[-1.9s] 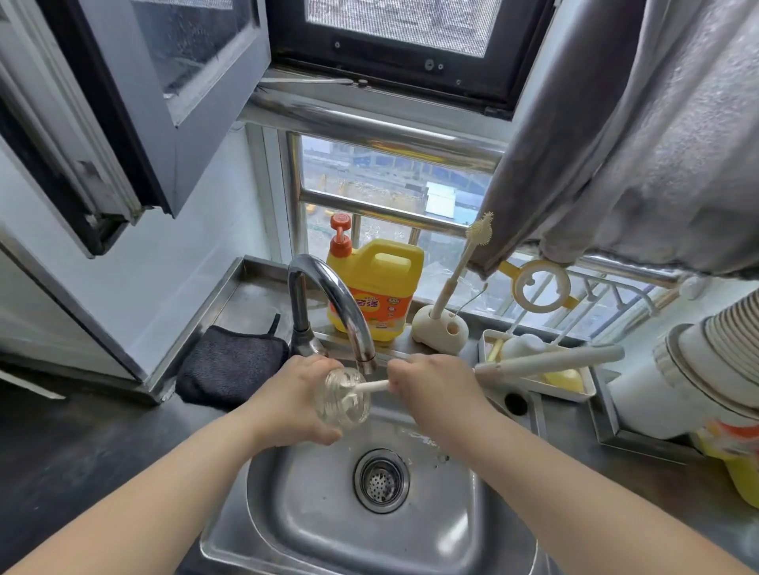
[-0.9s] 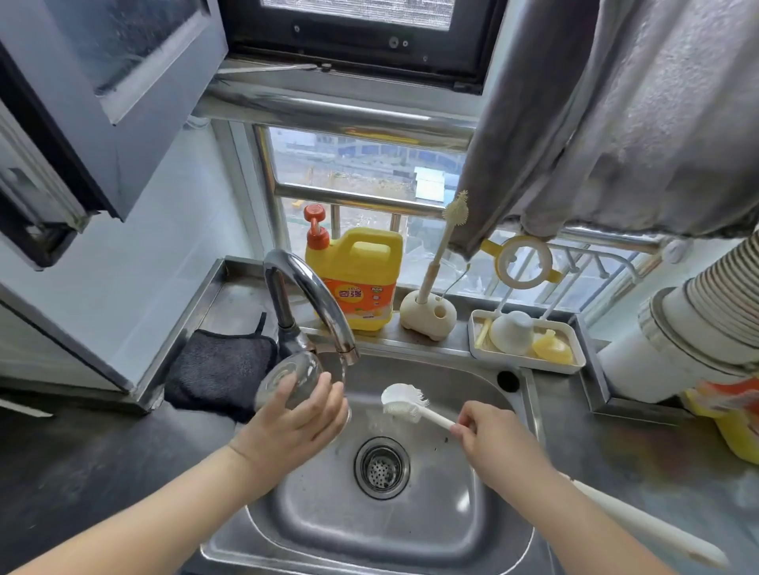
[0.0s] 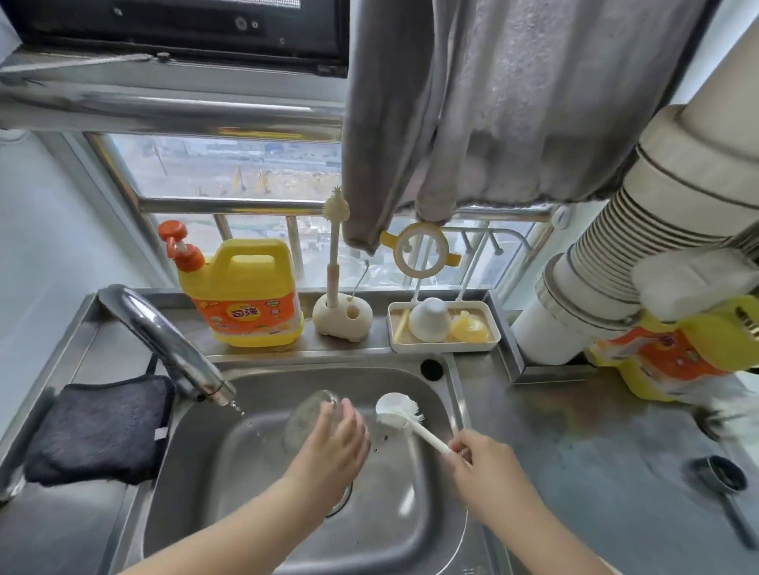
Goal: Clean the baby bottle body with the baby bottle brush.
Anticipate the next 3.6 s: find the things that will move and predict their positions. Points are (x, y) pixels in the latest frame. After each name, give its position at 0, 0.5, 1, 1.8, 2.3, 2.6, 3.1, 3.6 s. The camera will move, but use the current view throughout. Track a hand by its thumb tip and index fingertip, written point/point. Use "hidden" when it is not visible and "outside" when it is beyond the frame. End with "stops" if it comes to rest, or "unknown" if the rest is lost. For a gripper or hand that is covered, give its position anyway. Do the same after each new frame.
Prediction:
clear baby bottle body: (313, 424) (435, 299) (485, 293) (454, 309) (412, 308) (414, 303) (415, 322) (397, 349)
large white bottle brush: (448, 452) (527, 420) (560, 418) (557, 427) (543, 431) (524, 402) (515, 381) (472, 365)
left hand: (336, 456)/(360, 412) (441, 332)/(455, 320) (472, 321)/(507, 318) (450, 342)/(491, 326) (414, 337)/(442, 326) (407, 335)/(444, 318) (425, 346)/(450, 337) (394, 355)/(415, 338)
right hand: (447, 451)/(446, 461) (531, 423)/(523, 423) (559, 434)/(548, 410) (558, 454)/(551, 425) (539, 445)/(531, 421) (522, 406)/(514, 388) (516, 381)/(505, 371) (477, 369)/(466, 381)

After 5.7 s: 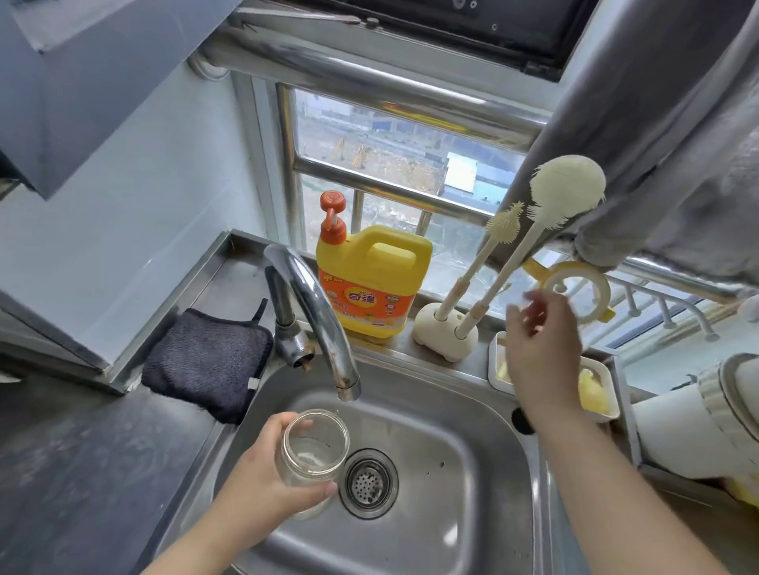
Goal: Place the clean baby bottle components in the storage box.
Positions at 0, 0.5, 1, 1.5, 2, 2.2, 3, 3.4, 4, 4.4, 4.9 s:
clear baby bottle body: (312, 456) (288, 463) (292, 451) (286, 450) (288, 456) (305, 451) (541, 435) (589, 413) (612, 415) (610, 425) (616, 433)
white bottle cap: (542, 364) (542, 364) (542, 364) (542, 364) (542, 364) (542, 364) (542, 364) (542, 364) (547, 364) (534, 360) (523, 348)
left hand: (339, 496)/(316, 423) (317, 501)/(287, 437) (323, 485)/(290, 425) (317, 486)/(284, 424) (318, 492)/(286, 427) (338, 493)/(304, 422) (564, 471)/(545, 409) (504, 396)/(512, 374) (556, 369)/(548, 344) (552, 358)/(546, 327) (545, 356)/(544, 338)

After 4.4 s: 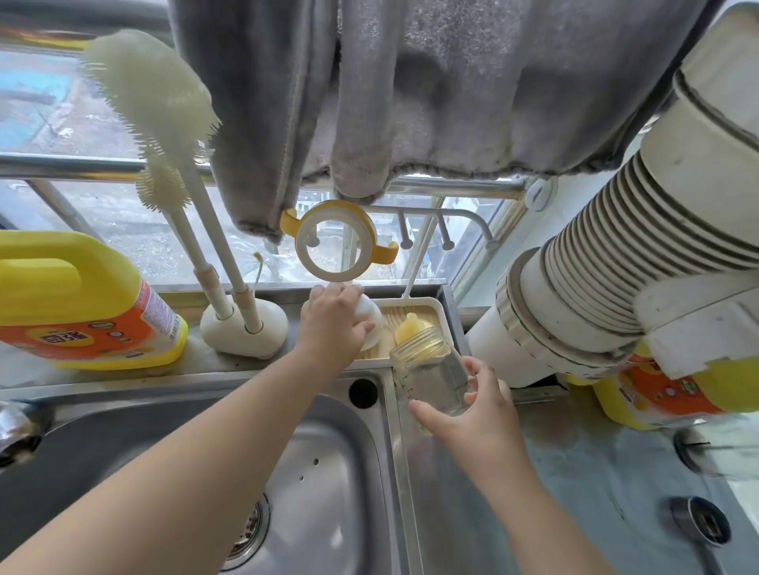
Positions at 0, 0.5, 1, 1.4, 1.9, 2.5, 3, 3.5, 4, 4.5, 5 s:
clear baby bottle body: (429, 373) (434, 380) (434, 385) (432, 385) (460, 389) (445, 370) (430, 337) (428, 317) (418, 309) stops
white bottle cap: (362, 320) (341, 313) (348, 313) (346, 312) (330, 320) stops
yellow bottle nipple: (414, 331) (414, 331) (414, 331) (414, 331) (424, 334) (392, 345) (384, 342) (379, 336) stops
left hand: (370, 315)/(360, 281) (357, 317)/(356, 295) (353, 326)/(353, 283) (351, 353)/(352, 298) (400, 322)/(420, 306) (366, 325)/(376, 314) (343, 395)/(362, 355) (336, 401)/(349, 366) (341, 426)/(357, 399) (338, 441)/(350, 414) (325, 439)/(336, 393)
right hand: (412, 402)/(460, 350) (413, 410)/(464, 355) (412, 416)/(463, 359) (410, 415)/(466, 370) (442, 416)/(494, 371) (421, 392)/(482, 364) (423, 373)/(449, 313) (428, 333)/(433, 262) (400, 329)/(428, 265) (404, 330)/(435, 267) (386, 355)/(406, 291)

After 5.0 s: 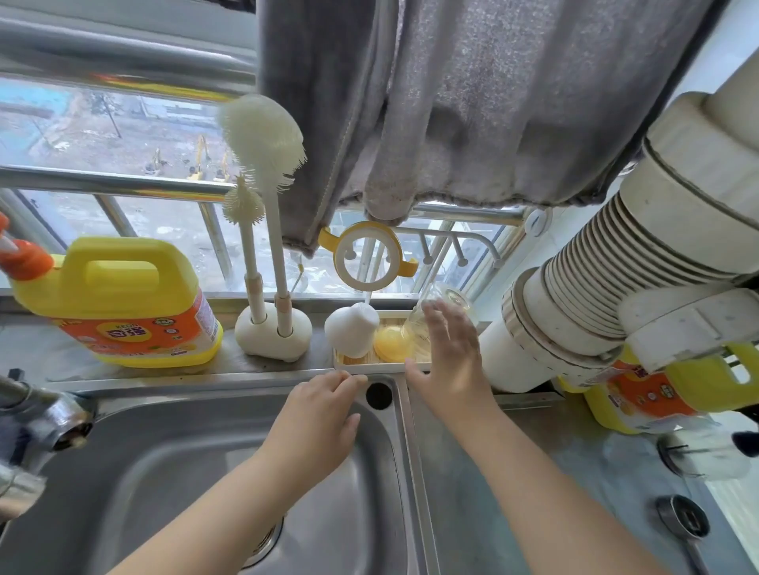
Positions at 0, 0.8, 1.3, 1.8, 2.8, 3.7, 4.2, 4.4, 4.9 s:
dark gray cloth: hidden outside outside outside outside outside outside outside (196, 556)
left hand: (352, 430)/(361, 391) outside/(114, 517) outside/(41, 555) outside outside/(21, 557) unknown
right hand: (405, 358)/(423, 302) (188, 533)/(174, 494) (91, 569)/(74, 551) outside/(18, 551) outside outside unknown

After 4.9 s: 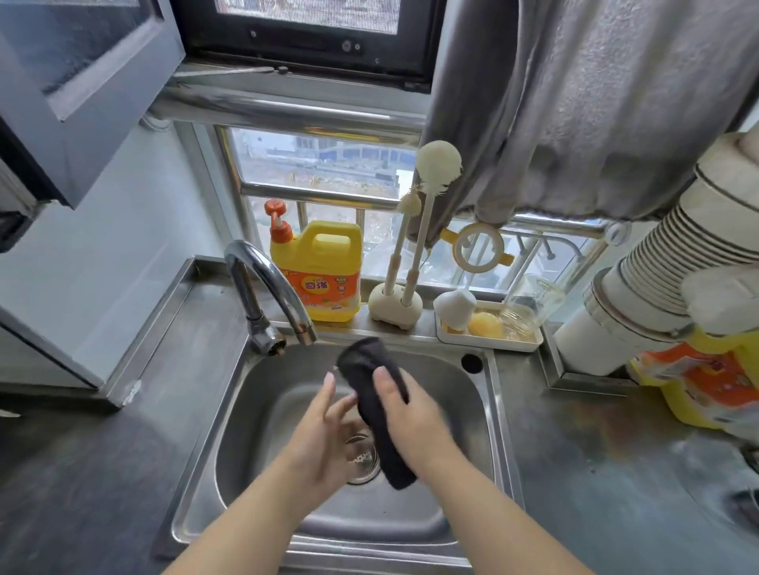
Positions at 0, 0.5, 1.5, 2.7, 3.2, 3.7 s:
dark gray cloth: (375, 405) (366, 400) (366, 476) outside (162, 530) (194, 391)
left hand: (351, 375)/(387, 392) (354, 368)/(396, 376) (386, 434)/(393, 442) outside outside/(102, 559) (102, 479)/(106, 458)
right hand: (375, 366)/(361, 369) (343, 450)/(360, 376) (363, 440)/(361, 432) outside/(246, 535) outside/(105, 565) (139, 407)/(157, 365)

